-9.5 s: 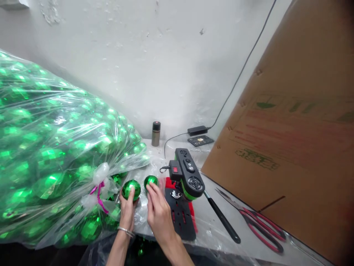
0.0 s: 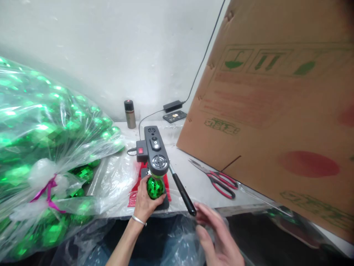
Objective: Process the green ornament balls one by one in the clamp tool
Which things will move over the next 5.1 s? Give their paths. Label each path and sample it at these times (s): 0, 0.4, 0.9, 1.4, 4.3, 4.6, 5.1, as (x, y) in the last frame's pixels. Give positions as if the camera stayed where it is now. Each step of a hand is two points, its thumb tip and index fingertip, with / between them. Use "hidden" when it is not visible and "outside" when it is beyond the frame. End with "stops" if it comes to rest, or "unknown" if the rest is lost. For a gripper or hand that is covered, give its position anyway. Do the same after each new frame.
black lever handle of clamp tool: (184, 194) (189, 200) (190, 208) (190, 208) (187, 193) (189, 196) (188, 200)
green faceted ornament ball: hidden hidden hidden hidden (110, 168) (126, 181) (145, 187)
left hand: (162, 193)/(150, 176) (163, 194)/(151, 176) (163, 194)/(152, 177) (162, 194)/(151, 177) (111, 168)/(103, 163) (112, 174)/(125, 173) (147, 189)/(136, 180)

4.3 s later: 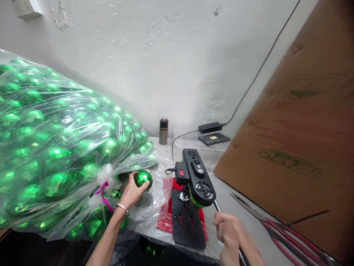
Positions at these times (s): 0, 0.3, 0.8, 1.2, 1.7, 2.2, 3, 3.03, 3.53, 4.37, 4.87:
black lever handle of clamp tool: (233, 240) (240, 244) (244, 248) (242, 246) (241, 250) (241, 249) (238, 251) (238, 251) (238, 252) (227, 251) (245, 241)
green faceted ornament ball: (143, 180) (159, 199) (176, 211) (185, 216) (189, 219) (190, 220) (190, 220) (190, 220) (190, 219) (190, 219) (186, 220)
left hand: (145, 181)/(138, 173) (148, 188)/(157, 190) (179, 215)/(166, 200) (188, 224)/(176, 202) (192, 228)/(179, 203) (193, 229)/(181, 204) (192, 229)/(182, 205) (192, 229)/(182, 204) (191, 229)/(181, 204) (191, 227)/(181, 204) (190, 234)/(176, 208)
right hand: (224, 222)/(218, 240) (227, 219)/(217, 232) (227, 220)/(218, 232) (228, 220)/(220, 232) (228, 224)/(217, 234) (227, 223)/(216, 234) (228, 227)/(217, 243) (228, 227)/(216, 243) (227, 229)/(217, 245) (223, 232)/(211, 242) (231, 213)/(222, 235)

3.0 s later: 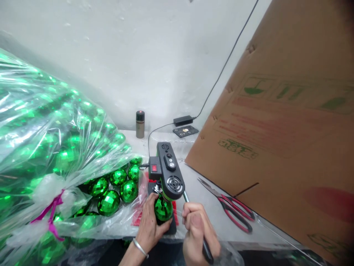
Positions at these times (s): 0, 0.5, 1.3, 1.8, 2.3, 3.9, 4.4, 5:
black lever handle of clamp tool: (201, 236) (200, 237) (192, 237) (206, 228) (200, 236) (205, 226) stops
green faceted ornament ball: hidden hidden hidden hidden hidden hidden (138, 238) (142, 221)
left hand: (165, 216)/(156, 196) (164, 216)/(156, 196) (165, 215)/(156, 195) (163, 221)/(151, 200) (130, 201)/(123, 189) unknown
right hand: (193, 214)/(183, 230) (192, 216)/(184, 232) (189, 218)/(179, 230) (196, 202)/(188, 224) (193, 210)/(183, 227) unknown

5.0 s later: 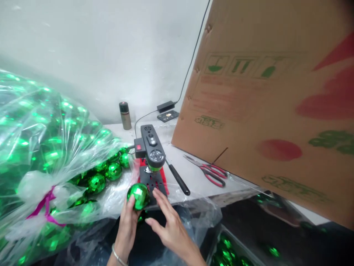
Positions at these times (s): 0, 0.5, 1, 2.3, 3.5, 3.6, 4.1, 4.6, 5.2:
black lever handle of clamp tool: (179, 180) (179, 180) (179, 180) (180, 189) (177, 194) (176, 193) (181, 183) (179, 188) (182, 179)
green faceted ornament ball: (138, 197) (147, 185) (152, 184) (155, 184) (156, 184) (155, 183) (154, 209) hidden hidden
left hand: (133, 194)/(137, 187) (152, 186)/(140, 176) (155, 188)/(146, 174) (158, 190)/(149, 174) (159, 190)/(149, 174) (159, 191)/(149, 174) (158, 214)/(145, 195) (123, 171)/(117, 163) (135, 184)/(135, 179)
right hand: (151, 217)/(151, 192) (175, 218)/(169, 214) (181, 221)/(175, 216) (173, 180)/(167, 190) (172, 186)/(166, 196) (173, 187)/(166, 197) (175, 169)/(170, 183) (173, 175)/(169, 187) (173, 165)/(169, 180)

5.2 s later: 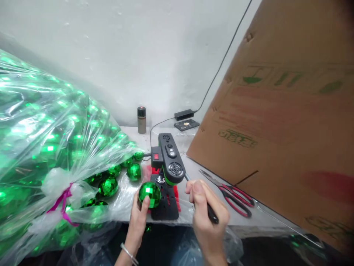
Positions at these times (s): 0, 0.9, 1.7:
black lever handle of clamp tool: (205, 205) (204, 209) (200, 214)
green faceted ornament ball: (149, 196) (166, 195) (166, 196)
left hand: (146, 194)/(145, 187) (169, 203)/(159, 183) (170, 203)/(161, 184)
right hand: (194, 185)/(189, 202) (194, 191)/(188, 205) (193, 199)/(184, 212)

